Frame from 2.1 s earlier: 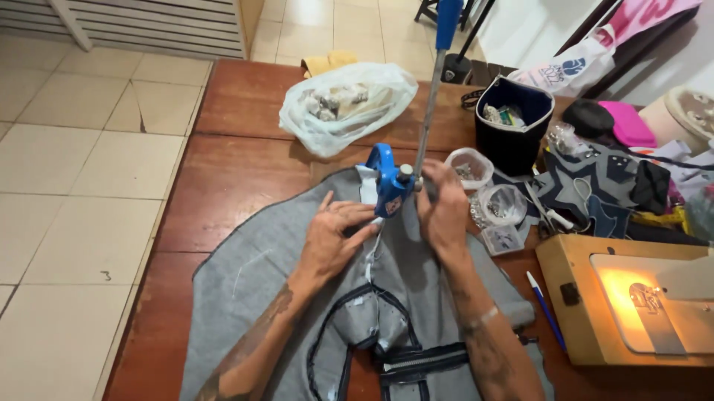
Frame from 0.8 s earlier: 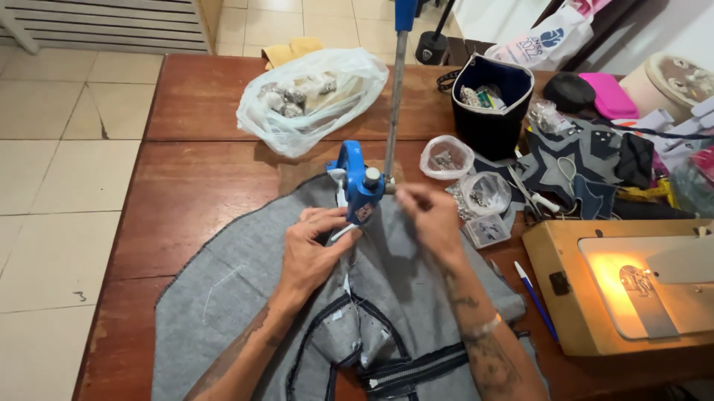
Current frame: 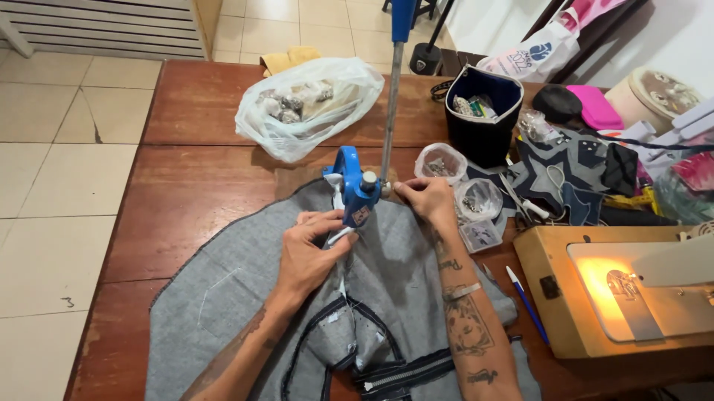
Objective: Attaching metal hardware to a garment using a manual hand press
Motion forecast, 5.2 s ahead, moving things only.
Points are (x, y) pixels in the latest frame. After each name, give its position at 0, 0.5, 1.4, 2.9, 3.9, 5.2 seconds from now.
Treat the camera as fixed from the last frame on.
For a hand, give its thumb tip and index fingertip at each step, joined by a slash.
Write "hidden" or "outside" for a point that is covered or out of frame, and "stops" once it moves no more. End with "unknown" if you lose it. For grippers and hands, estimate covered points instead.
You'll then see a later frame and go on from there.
gray denim garment: (324, 301) (323, 305) (322, 309) (328, 314) (309, 318) (335, 306)
metal press lever with blue grip: (394, 84) (394, 84) (394, 84) (392, 69) (403, 316) (400, 77)
left hand: (355, 236)/(351, 226) (353, 237)/(352, 224) (355, 236)/(350, 218) outside outside (392, 25)/(419, 35)
right hand: (394, 184)/(402, 184) (369, 214)/(373, 210) (351, 230)/(364, 230) (347, 228)/(358, 226) (363, 238)/(369, 225) (370, 195)/(376, 178)

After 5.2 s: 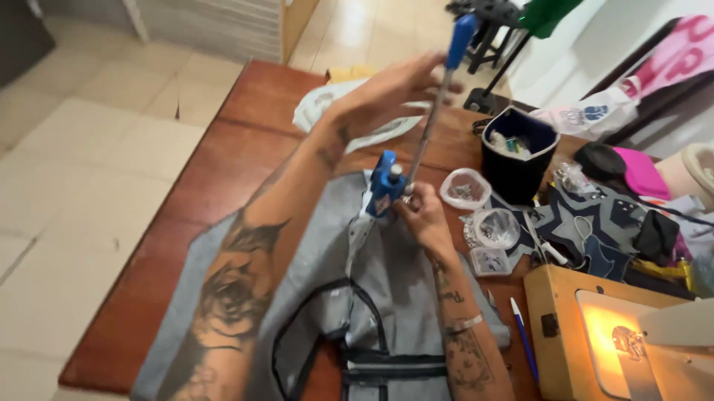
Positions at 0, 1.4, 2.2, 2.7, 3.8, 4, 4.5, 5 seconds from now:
gray denim garment: (340, 295) (340, 295) (336, 337) (352, 343) (324, 347) (323, 347) (332, 328) (341, 314)
left hand: (439, 53)/(463, 67) (365, 200)/(353, 206) (343, 349)/(329, 337) (360, 347)/(337, 331) (358, 343)/(335, 332) (357, 343)/(338, 335) (367, 248)/(354, 269) (353, 223)/(347, 243)
right hand: (395, 203)/(405, 190) (374, 229)/(380, 213) (410, 274)/(404, 274) (501, 230)/(495, 224) (376, 222)/(380, 214) (368, 223)/(378, 215) (383, 289)/(382, 275) (386, 219)/(389, 227)

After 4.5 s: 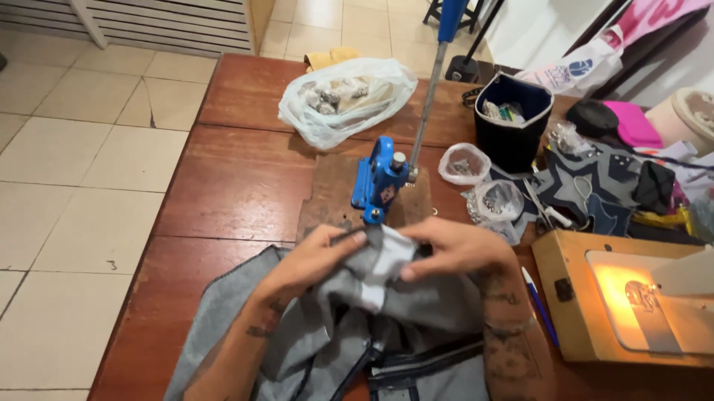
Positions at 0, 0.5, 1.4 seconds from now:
gray denim garment: (351, 323) (356, 305) (359, 300)
left hand: (375, 237)/(364, 260) (355, 212)/(351, 233) (343, 203)/(341, 215)
right hand: (397, 278)/(394, 262) (389, 204)/(392, 211) (399, 202)/(401, 217)

